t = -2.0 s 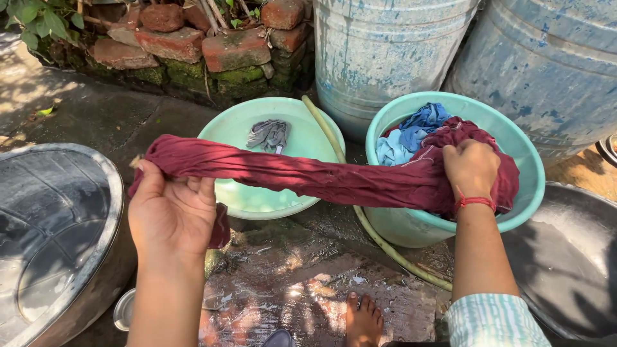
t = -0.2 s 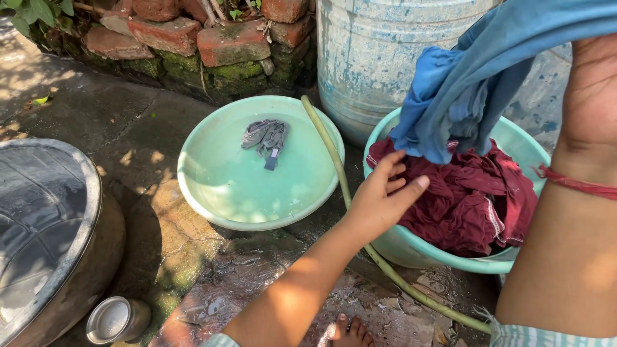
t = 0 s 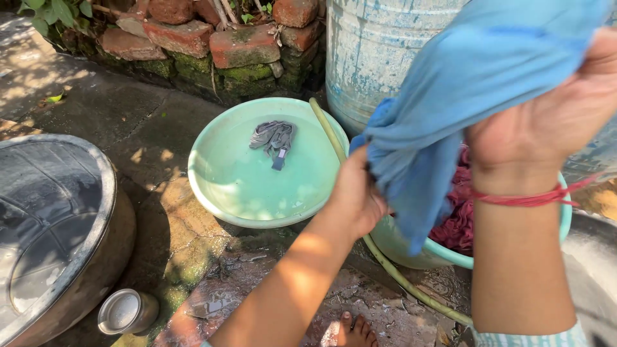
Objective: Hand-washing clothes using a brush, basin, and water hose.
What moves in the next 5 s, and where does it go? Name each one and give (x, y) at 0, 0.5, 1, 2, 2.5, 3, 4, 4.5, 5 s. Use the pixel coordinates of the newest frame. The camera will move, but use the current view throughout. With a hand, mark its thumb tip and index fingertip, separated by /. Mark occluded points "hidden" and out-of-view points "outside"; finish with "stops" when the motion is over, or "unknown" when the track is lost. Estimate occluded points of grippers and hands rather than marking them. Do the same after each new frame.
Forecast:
blue boxer shorts: (443, 111) (235, 219) (159, 333) (204, 319) (218, 296) (218, 342) (245, 327) (251, 331) (254, 323)
purple oval scrub brush: outside outside outside outside outside outside (263, 284) (317, 270) (316, 271)
left hand: (382, 148)/(397, 147) (196, 256)/(193, 230) (170, 328)/(144, 286) outside outside outside/(156, 312) outside outside outside
right hand: (530, 67)/(491, 65) (281, 148)/(281, 135) (126, 298)/(136, 280) (279, 246)/(281, 233) (283, 248)/(275, 244) (268, 262)/(265, 237) (258, 310)/(262, 276) (274, 296)/(283, 276) (294, 346)/(273, 334)

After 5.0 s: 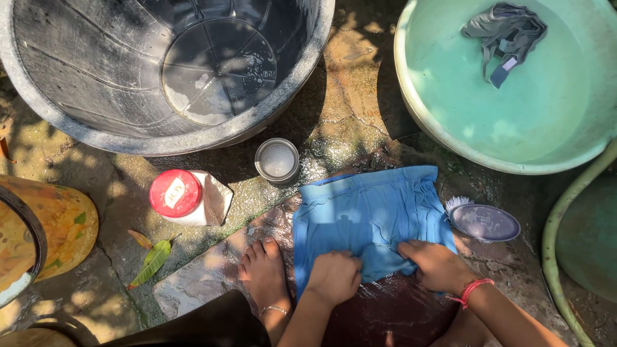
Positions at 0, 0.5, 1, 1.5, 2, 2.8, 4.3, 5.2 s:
blue boxer shorts: (371, 224) (371, 232) (373, 243) (379, 239) (374, 230) stops
small steel cup: (278, 161) (278, 161) (278, 161) (278, 161) (274, 159) (341, 214) (311, 206) (331, 132)
left hand: (356, 275)/(351, 273) (363, 297)/(365, 287) (367, 283)/(360, 278) (338, 232)/(326, 193) (300, 172)/(246, 155) (344, 222)/(336, 189) (338, 218)/(287, 190) (351, 148)/(339, 148)
right hand: (419, 272)/(403, 250) (429, 287)/(423, 276) (412, 237)/(412, 231) (443, 192)/(443, 172) (380, 217)/(381, 197) (381, 195)/(373, 200) (390, 240)/(399, 258) (479, 240)/(481, 198)

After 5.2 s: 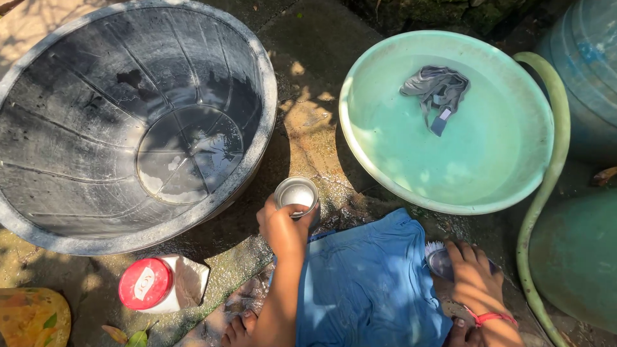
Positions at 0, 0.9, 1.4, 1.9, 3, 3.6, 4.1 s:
purple oval scrub brush: (455, 262) (322, 278) (332, 280) (391, 259) (415, 238) (364, 267) (363, 261)
left hand: (316, 211)/(305, 213) (319, 271)/(315, 258) (329, 268)/(325, 257) (357, 283)/(353, 272) (303, 298)/(306, 273) stops
right hand: (457, 282)/(449, 239) (428, 176)/(426, 181) (400, 207)/(402, 228) (378, 277)/(391, 226) (397, 252)/(408, 215) (350, 294)/(349, 254) (348, 278)/(356, 238)

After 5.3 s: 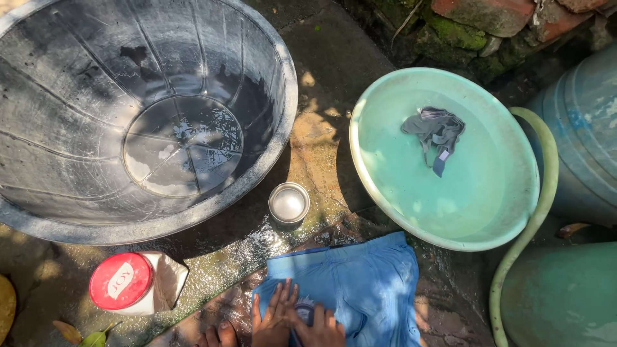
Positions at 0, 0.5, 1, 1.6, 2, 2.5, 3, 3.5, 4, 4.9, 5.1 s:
blue boxer shorts: (342, 294) (342, 294) (342, 294) (342, 294) (342, 294) (342, 294) (342, 294) (342, 294) (342, 294) (376, 342) (406, 327)
purple oval scrub brush: (306, 318) (304, 341) (308, 332) (312, 322) (323, 299) (340, 288) (338, 265) (351, 286) (443, 305) outside outside
left hand: (287, 317)/(295, 287) (296, 332)/(297, 283) (299, 343)/(296, 285) outside/(295, 286) (287, 314)/(295, 287) (282, 312)/(292, 288) (282, 312)/(290, 289) (285, 311)/(292, 286) (297, 309)/(298, 284) outside/(366, 318) outside
right hand: (313, 322)/(303, 291) (363, 309)/(372, 267) unknown

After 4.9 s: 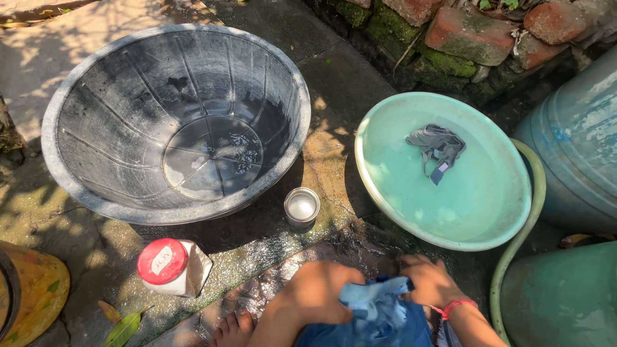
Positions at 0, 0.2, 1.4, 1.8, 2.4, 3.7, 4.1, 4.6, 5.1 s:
blue boxer shorts: (371, 313) (392, 287) (339, 282) stops
purple oval scrub brush: (447, 334) (447, 334) (385, 292) (329, 329) (350, 299) (355, 245) (378, 245) (392, 261) (395, 265)
left hand: (349, 321)/(361, 288) outside/(358, 297) (256, 320)/(244, 313) (308, 318)/(309, 300) (308, 322)/(311, 299) (323, 345)/(301, 273) stops
right hand: (402, 303)/(399, 281) (444, 269)/(454, 262) (380, 292)/(390, 254) (343, 330)/(337, 312) (356, 315)/(342, 292) (343, 273)/(341, 238) (365, 274)/(363, 238) (377, 288)/(376, 250) (383, 295)/(377, 255)

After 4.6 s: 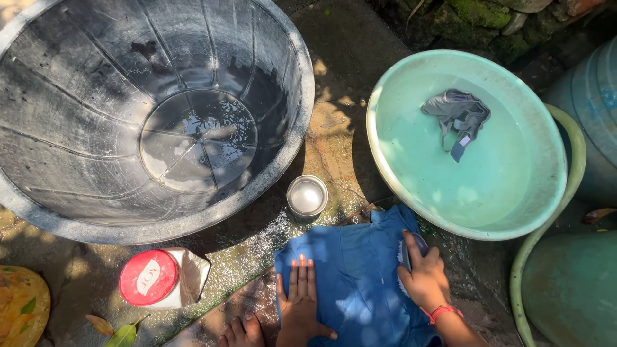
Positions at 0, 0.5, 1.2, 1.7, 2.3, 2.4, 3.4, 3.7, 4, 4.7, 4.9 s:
purple oval scrub brush: (412, 254) (414, 259) (356, 265) (352, 265) (344, 324) (364, 309) (341, 273) (355, 243) (384, 250) (367, 278) (380, 296)
left hand: (334, 343)/(305, 263) (334, 339)/(305, 259) (331, 336)/(306, 261) (330, 331)/(305, 258) (326, 331)/(305, 259) (330, 336)/(305, 258) stops
right hand: (391, 277)/(390, 237) (398, 285)/(391, 243) (357, 286)/(353, 245) (350, 289)/(338, 253) (346, 329)/(346, 299) (371, 328)/(356, 298) (350, 293)/(327, 252) (352, 271)/(346, 225) (375, 277)/(368, 233) (368, 306)/(355, 259) (392, 322)/(362, 287)

